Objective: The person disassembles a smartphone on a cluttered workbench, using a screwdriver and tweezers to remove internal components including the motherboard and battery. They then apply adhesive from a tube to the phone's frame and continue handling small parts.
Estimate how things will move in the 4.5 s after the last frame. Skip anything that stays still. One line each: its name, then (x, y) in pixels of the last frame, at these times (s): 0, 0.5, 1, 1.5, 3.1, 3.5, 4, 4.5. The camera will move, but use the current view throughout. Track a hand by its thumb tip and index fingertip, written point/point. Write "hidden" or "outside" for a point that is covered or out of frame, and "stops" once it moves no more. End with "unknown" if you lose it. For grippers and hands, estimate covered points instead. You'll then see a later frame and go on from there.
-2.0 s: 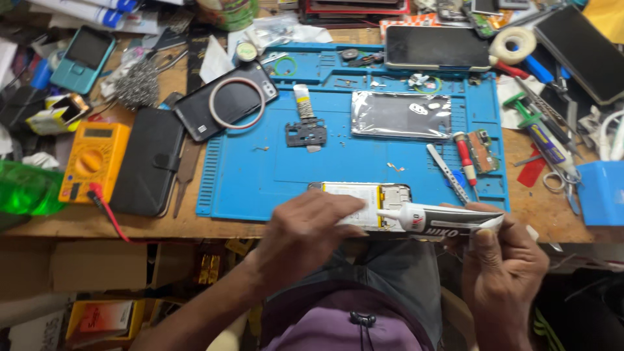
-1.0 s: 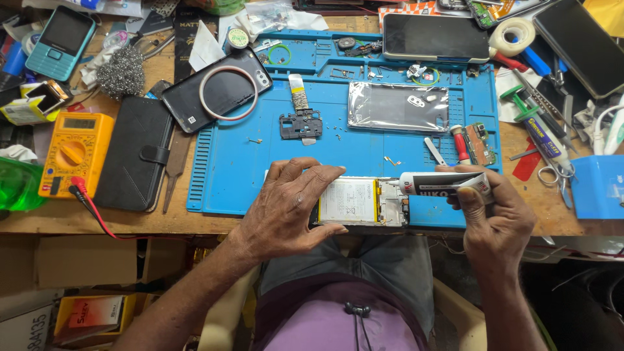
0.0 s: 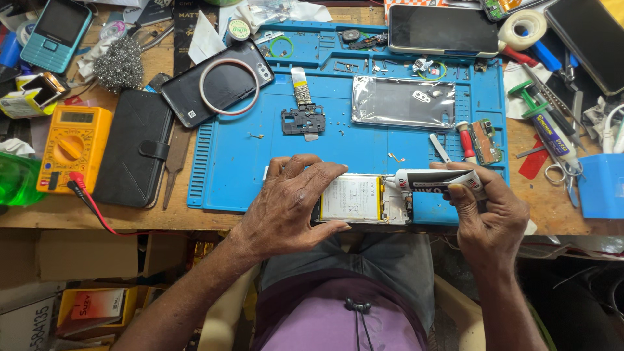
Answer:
black and white adhesive tube: (436, 181) (433, 180) (429, 179) (429, 177) (513, 178) (513, 192) (517, 180) (521, 169)
left hand: (345, 233)/(342, 170) (344, 231)/(343, 170) (343, 229)/(341, 168) (343, 228)/(341, 168) (245, 182)/(244, 171) (271, 177)/(274, 166) (281, 143)/(280, 129) (187, 62)/(182, 49)
right hand: (450, 183)/(453, 167) (443, 183)/(450, 165) (440, 184)/(446, 165) (438, 183)/(446, 164) (573, 203)/(543, 167) (525, 202)/(534, 187) (504, 187)/(498, 171) (540, 193)/(538, 178)

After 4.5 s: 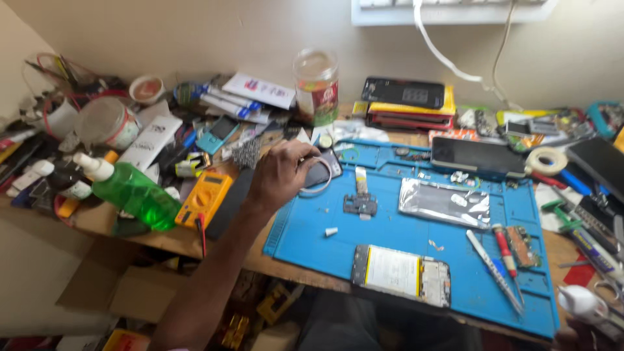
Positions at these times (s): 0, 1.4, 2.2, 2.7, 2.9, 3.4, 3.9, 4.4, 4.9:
black and white adhesive tube: (595, 310) outside outside outside outside outside outside (362, 332) (334, 312)
crumpled grayish cloth scrap: outside outside outside outside outside (393, 287) (383, 299) (346, 281) (316, 276)
left hand: (318, 161)/(317, 154) outside outside outside (618, 286)/(615, 271) (410, 296)/(414, 285) (397, 306)/(402, 306) (359, 290)/(365, 290) (321, 286)/(327, 275)
right hand: (622, 342)/(617, 325) outside outside outside outside outside outside outside (486, 234)/(488, 228)

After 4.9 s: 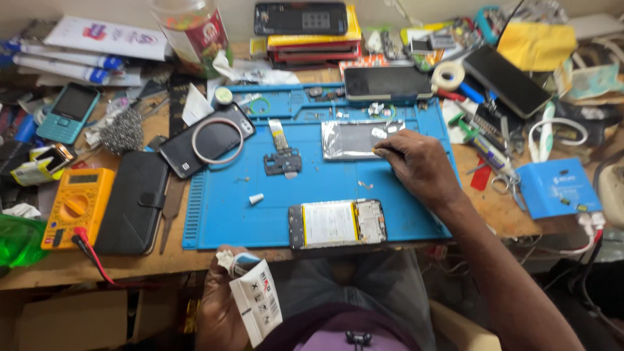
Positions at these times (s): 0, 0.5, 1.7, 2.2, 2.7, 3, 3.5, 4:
black and white adhesive tube: (253, 291) (283, 290) (362, 331) (379, 326) (390, 314) (385, 296) (384, 248) (399, 227)
crumpled grayish cloth scrap: (226, 260) (241, 270) (310, 301) (322, 295) (329, 289) (332, 252) (322, 221) (329, 205)
left hand: (232, 270)/(234, 257) (245, 274)/(248, 265) (311, 292)/(311, 307) (325, 289)/(319, 284) (328, 276)/(324, 273) (330, 246)/(325, 246) (321, 218)/(315, 213) (325, 203)/(331, 202)
right hand: (377, 154)/(378, 148) (377, 210)/(365, 175) outside/(377, 320) (378, 347)/(386, 314) (389, 331)/(395, 297) (389, 297)/(396, 271) (385, 253)/(383, 228) (408, 226)/(393, 210)

